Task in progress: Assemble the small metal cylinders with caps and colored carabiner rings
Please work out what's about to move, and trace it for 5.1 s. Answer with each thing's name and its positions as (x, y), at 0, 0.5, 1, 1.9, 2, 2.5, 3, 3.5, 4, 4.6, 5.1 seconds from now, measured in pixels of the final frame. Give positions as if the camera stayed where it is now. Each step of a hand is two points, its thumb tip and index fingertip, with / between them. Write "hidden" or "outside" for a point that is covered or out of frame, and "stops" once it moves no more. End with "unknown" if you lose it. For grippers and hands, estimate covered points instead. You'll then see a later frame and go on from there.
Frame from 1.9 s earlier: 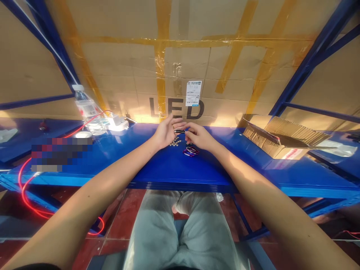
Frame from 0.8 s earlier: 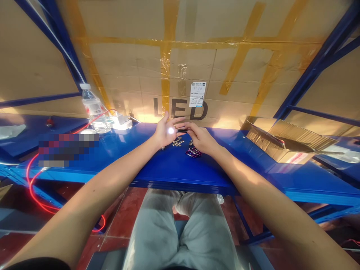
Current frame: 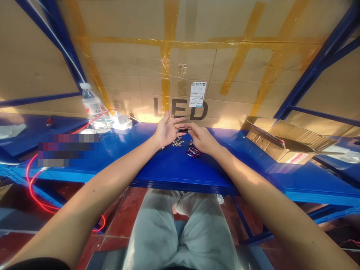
black metal cylinder flashlight: (183, 131) (183, 131) (183, 132) (183, 132) (183, 132) (184, 130) (184, 131) (184, 131) (186, 128) (175, 127) (173, 128)
left hand: (168, 110)/(185, 116) (167, 111)/(186, 116) (168, 110)/(185, 115) (168, 110)/(186, 115) (169, 109)/(186, 116) (172, 108)/(187, 117) (170, 108)/(187, 117) (170, 109)/(187, 116) (186, 121)/(186, 124) (172, 127)/(170, 128) (173, 132)/(169, 131)
right hand: (189, 131)/(179, 127) (190, 131)/(179, 127) (190, 132)/(179, 128) (191, 133)/(178, 128) (191, 133)/(178, 129) (191, 132)/(179, 127) (191, 132)/(178, 127) (191, 131)/(178, 127) (192, 129)/(188, 125) (194, 129)/(193, 132) (195, 131)/(193, 134)

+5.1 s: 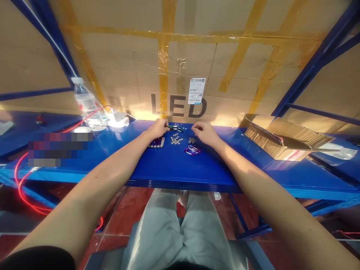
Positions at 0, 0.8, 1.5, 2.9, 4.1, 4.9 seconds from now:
blue metal cylinder: (163, 142) (163, 142) (163, 142) (173, 127) (192, 126) (192, 129)
left hand: (171, 130)/(167, 129) (167, 129)/(170, 130) (167, 130)/(168, 129) (177, 135)/(177, 124) (185, 131)/(187, 120) (173, 134)/(178, 136)
right hand: (193, 128)/(192, 131) (194, 132)/(192, 134) (198, 133)/(195, 135) (197, 130)/(196, 132) (185, 128)/(188, 127) (190, 134)/(189, 132)

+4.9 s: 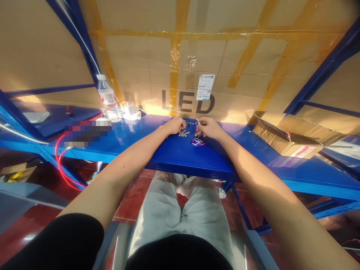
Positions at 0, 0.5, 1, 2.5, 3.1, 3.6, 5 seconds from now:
left hand: (181, 128)/(186, 130) (180, 130)/(183, 131) (186, 124)/(186, 124) (196, 123)/(200, 123) (191, 127)/(193, 125) (191, 128)/(192, 127) (192, 122)/(194, 121)

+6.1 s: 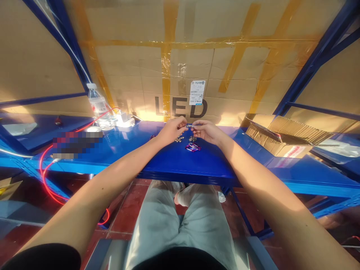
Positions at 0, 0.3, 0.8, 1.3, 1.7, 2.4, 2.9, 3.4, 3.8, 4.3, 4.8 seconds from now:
blue metal cylinder: (190, 126) (191, 128) (193, 129) (195, 128) (194, 126) (190, 135) (190, 136) (191, 134) (192, 129) stops
left hand: (185, 128)/(186, 127) (188, 129)/(187, 128) (193, 131)/(192, 131) (178, 123)/(179, 126) (175, 133)/(175, 136) (174, 137)/(177, 135) (174, 135)/(178, 135) (176, 134)/(177, 134) (186, 130)/(189, 130) (189, 131)/(192, 130) (183, 127)/(187, 127)
right hand: (192, 128)/(194, 125) (192, 130)/(192, 127) (195, 132)/(192, 127) (197, 131)/(198, 126) (194, 130)/(192, 124) (187, 143)/(185, 141) (188, 142)/(184, 140) (188, 139)/(186, 136) (190, 134)/(188, 131) stops

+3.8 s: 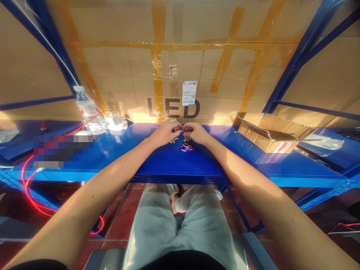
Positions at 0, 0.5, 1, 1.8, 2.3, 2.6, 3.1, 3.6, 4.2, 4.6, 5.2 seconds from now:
blue metal cylinder: (186, 130) (187, 129) (186, 128) (186, 130) (186, 129) (185, 128) (185, 128) (180, 126) (173, 123) (174, 124) (181, 130)
small silver end cap: hidden hidden hidden hidden hidden hidden hidden hidden (190, 138) (194, 131) (186, 129)
left hand: (179, 131)/(183, 131) (183, 132)/(185, 131) (177, 128)/(181, 128) (165, 138)/(167, 138) (168, 131)/(170, 131) (178, 128)/(182, 127) (180, 129)/(183, 129) (182, 127)/(181, 128) (175, 119)/(176, 121) (178, 124)/(178, 126) (183, 131)/(184, 132)
right hand: (184, 135)/(182, 132) (184, 135)/(182, 132) (184, 133)/(182, 131) (184, 134)/(181, 133) (184, 135)/(181, 132) (183, 134)/(181, 132) (182, 134)/(181, 132) (180, 132)/(182, 123) (192, 140)/(189, 140) (195, 136)/(195, 137) (188, 130)/(188, 133)

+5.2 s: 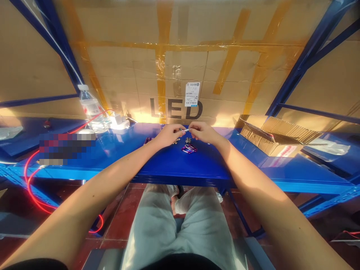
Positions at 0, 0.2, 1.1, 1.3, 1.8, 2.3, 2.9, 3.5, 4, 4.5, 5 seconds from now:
blue metal cylinder: (183, 130) (182, 131) (184, 129) (183, 131) (185, 131) (183, 132) (182, 131) (184, 138) (184, 139) (183, 137) (180, 132)
small silver end cap: (188, 130) (187, 131) (187, 129) (186, 131) (188, 132) (186, 131) (186, 131) (188, 139) (189, 140) (186, 139) (183, 134)
colored carabiner ring: hidden hidden hidden hidden hidden hidden hidden (192, 147) (192, 147) (190, 143) (185, 137)
left hand: (185, 132)/(186, 133) (184, 132)/(186, 133) (183, 129)/(184, 133) (182, 130)/(182, 135) (182, 132)/(185, 134) (181, 132)/(182, 136) (181, 131)/(183, 134) (188, 143)/(181, 144) (186, 145)/(180, 145) (183, 143)/(182, 142) (183, 136)/(180, 137)
right hand: (190, 131)/(190, 134) (188, 132)/(189, 135) (186, 131)/(191, 130) (186, 131)/(189, 132) (187, 133)/(191, 130) (186, 132)/(188, 134) (184, 131)/(189, 132) (192, 149)/(196, 148) (197, 147)/(196, 146) (195, 143)/(195, 143) (185, 140)/(187, 143)

